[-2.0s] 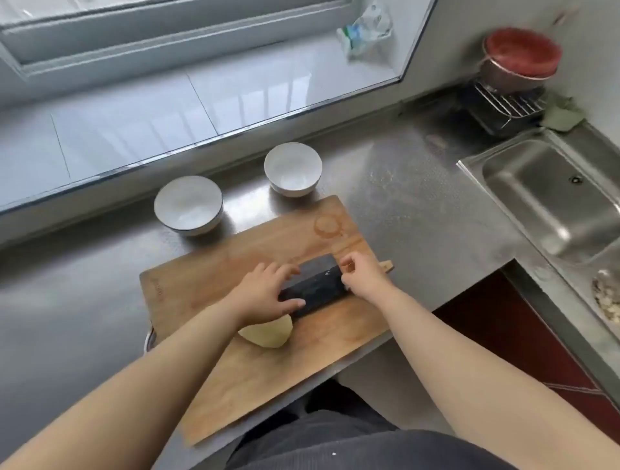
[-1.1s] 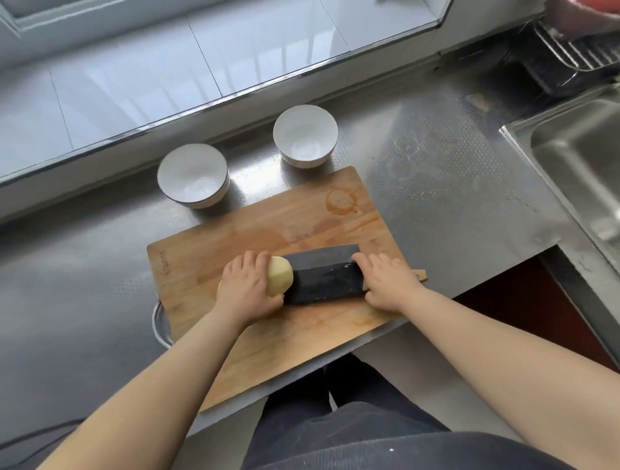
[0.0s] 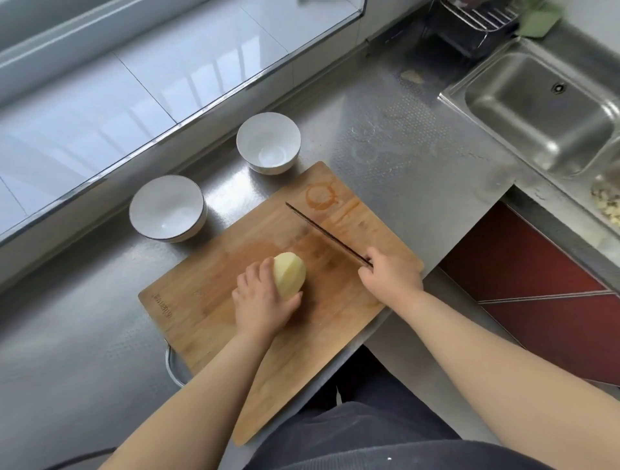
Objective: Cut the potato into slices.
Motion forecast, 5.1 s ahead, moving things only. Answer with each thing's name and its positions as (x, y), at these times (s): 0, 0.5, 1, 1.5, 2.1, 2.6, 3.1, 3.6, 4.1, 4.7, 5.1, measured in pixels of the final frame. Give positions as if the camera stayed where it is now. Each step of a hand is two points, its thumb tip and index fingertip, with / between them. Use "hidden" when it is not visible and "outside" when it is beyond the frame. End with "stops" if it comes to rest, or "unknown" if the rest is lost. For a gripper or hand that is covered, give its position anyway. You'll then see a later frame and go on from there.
dark cleaver with wooden handle: (331, 236) (302, 251) (301, 250) (295, 249) (288, 245) (293, 245) (292, 252) (291, 250) (285, 247) (307, 237) (311, 239)
peeled potato: (279, 284) (289, 280) (290, 279) (293, 280) (293, 272) (293, 274) (293, 280) (293, 278) (292, 275) (299, 271) (299, 271)
left hand: (299, 293)/(270, 259) (297, 274)/(290, 273) (295, 266)/(289, 265) (295, 265)/(288, 263) (295, 264)/(288, 264) (295, 264)/(290, 264) (290, 271)/(286, 264) (291, 268)/(287, 265) (294, 265)/(288, 264) (322, 261)/(314, 242) (344, 252)/(342, 233)
right hand: (364, 262)/(364, 255) (339, 279)/(335, 272) (339, 281)/(336, 273) (336, 280)/(335, 277) (329, 277)/(328, 272) (334, 275)/(332, 274) (335, 284)/(334, 277) (336, 285)/(334, 279) (328, 279)/(327, 276) (332, 261)/(346, 246) (339, 264)/(354, 246)

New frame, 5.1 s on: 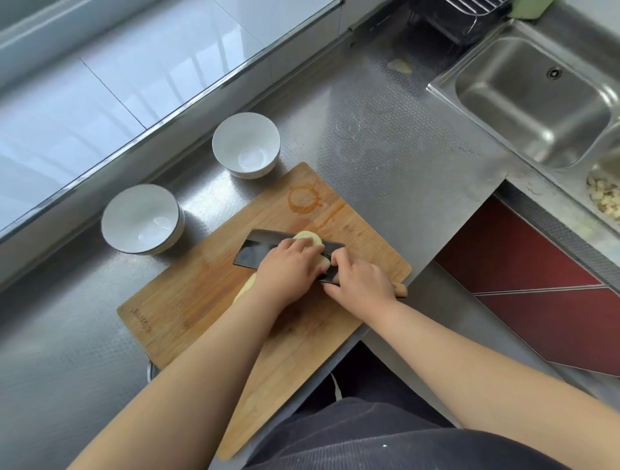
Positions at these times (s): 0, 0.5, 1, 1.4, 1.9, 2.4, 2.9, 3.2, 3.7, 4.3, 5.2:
dark cleaver with wooden handle: (286, 254) (309, 278) (297, 264) (297, 240) (264, 272) (259, 271) (257, 268) (253, 264) (261, 263) (252, 275) (255, 273)
peeled potato: (252, 291) (252, 291) (252, 291) (253, 307) (256, 309) (260, 310) (259, 305) (256, 301) (254, 304) (254, 315) (250, 309)
left hand: (326, 261)/(324, 240) (297, 232)/(298, 214) (261, 227)/(261, 227) (268, 288)/(264, 284) (271, 285)/(265, 278) (270, 285)/(264, 279) (270, 284)/(264, 278) (267, 283)/(263, 277) (268, 281)/(264, 279) (267, 290)/(258, 282) (265, 287)/(258, 281)
right hand: (321, 274)/(336, 254) (336, 298)/(342, 275) (326, 279)/(328, 275) (329, 258)/(332, 255) (308, 295)/(304, 285) (305, 298)/(305, 296) (303, 295)/(303, 294) (302, 292)/(301, 290) (304, 287)/(304, 290) (305, 305)/(299, 298) (306, 303)/(307, 300)

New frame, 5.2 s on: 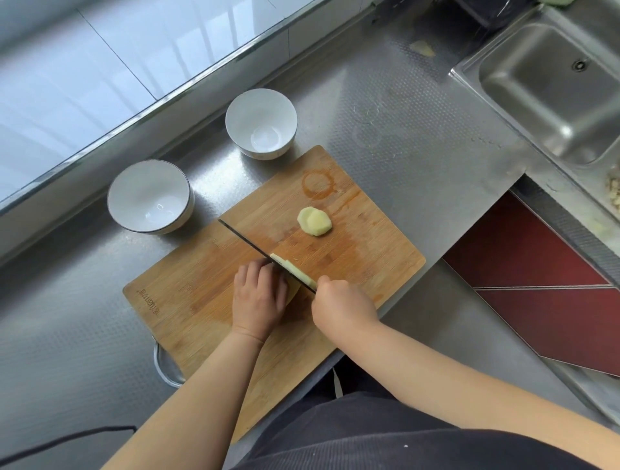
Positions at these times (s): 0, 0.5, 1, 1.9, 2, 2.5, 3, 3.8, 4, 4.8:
dark cleaver with wooden handle: (269, 258) (275, 257) (282, 252) (285, 254) (279, 251) (268, 264) (267, 264) (263, 258) (264, 258) (272, 260)
right hand: (322, 291)/(322, 288) (323, 289)/(325, 286) (311, 273)/(323, 279) (323, 287)/(319, 272) (320, 284)/(314, 275) (315, 297)/(309, 282) (314, 298)/(310, 286) (314, 292)/(313, 287) stops

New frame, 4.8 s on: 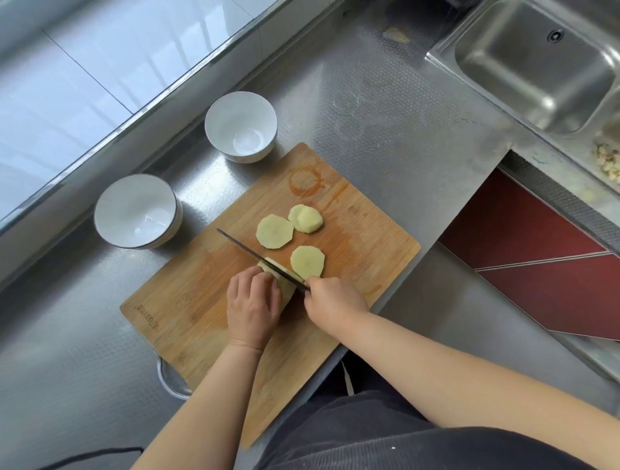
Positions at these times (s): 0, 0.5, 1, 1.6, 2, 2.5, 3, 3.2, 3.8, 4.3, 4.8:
dark cleaver with wooden handle: (264, 262) (254, 273) (257, 273) (257, 270) (256, 267) (259, 265) (275, 254) (276, 262) (276, 257) (279, 273) (279, 259)
left hand: (272, 279)/(268, 275) (271, 285)/(263, 274) (271, 283)/(263, 273) (270, 283)/(264, 276) (270, 283)/(265, 273) (271, 279)/(267, 274) (274, 280)/(266, 267) (276, 274)/(269, 255) (286, 269)/(279, 272) (305, 231)/(291, 220) (268, 294)/(262, 290)
right hand: (309, 288)/(310, 285) (310, 305)/(310, 298) (309, 304)/(308, 292) (312, 298)/(313, 293) (311, 295)/(312, 290) (309, 292)/(312, 290) (312, 245)/(325, 286) (308, 263)/(330, 296) (301, 285)/(320, 262) (297, 298)/(320, 276) (306, 288)/(317, 275)

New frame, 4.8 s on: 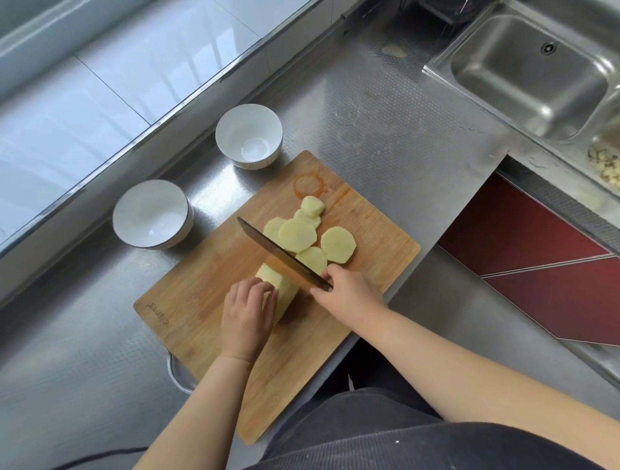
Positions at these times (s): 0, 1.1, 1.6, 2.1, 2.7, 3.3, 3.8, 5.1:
dark cleaver with wooden handle: (284, 257) (259, 270) (258, 270) (259, 268) (263, 268) (272, 250) (285, 249) (256, 275)
peeled potato: (271, 296) (271, 299) (271, 300) (268, 296) (268, 295) (274, 294) (274, 294) (264, 307)
left hand: (274, 290)/(268, 286) (274, 283)/(269, 274) (273, 283)/(267, 281) (273, 282)/(268, 276) (273, 281)/(269, 277) (303, 259)/(292, 267) (322, 258)/(302, 270) (271, 291)/(265, 279)
right hand: (309, 284)/(320, 273) (307, 298)/(306, 290) (312, 298)/(309, 290) (310, 295)/(308, 289) (310, 296)/(310, 291) (314, 279)/(322, 263) (327, 280)/(334, 262) (305, 303)/(301, 288)

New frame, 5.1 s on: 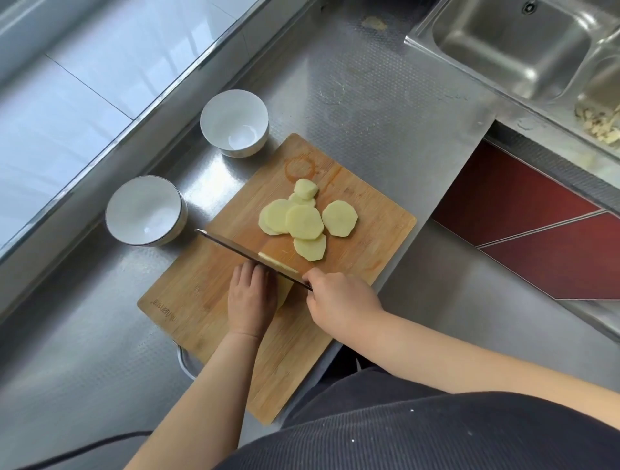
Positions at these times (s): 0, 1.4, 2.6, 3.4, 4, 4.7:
dark cleaver with wooden handle: (256, 260) (257, 256) (258, 240) (274, 234) (287, 261) (253, 263)
left hand: (273, 275)/(265, 264) (273, 267)/(269, 264) (273, 271)/(269, 271) (309, 241)/(290, 249) (262, 205)/(257, 204) (270, 281)/(264, 272)
right hand: (307, 282)/(301, 268) (314, 282)/(314, 276) (304, 258)/(311, 243) (315, 261)/(326, 239) (310, 270)/(315, 255) (308, 286)/(304, 277)

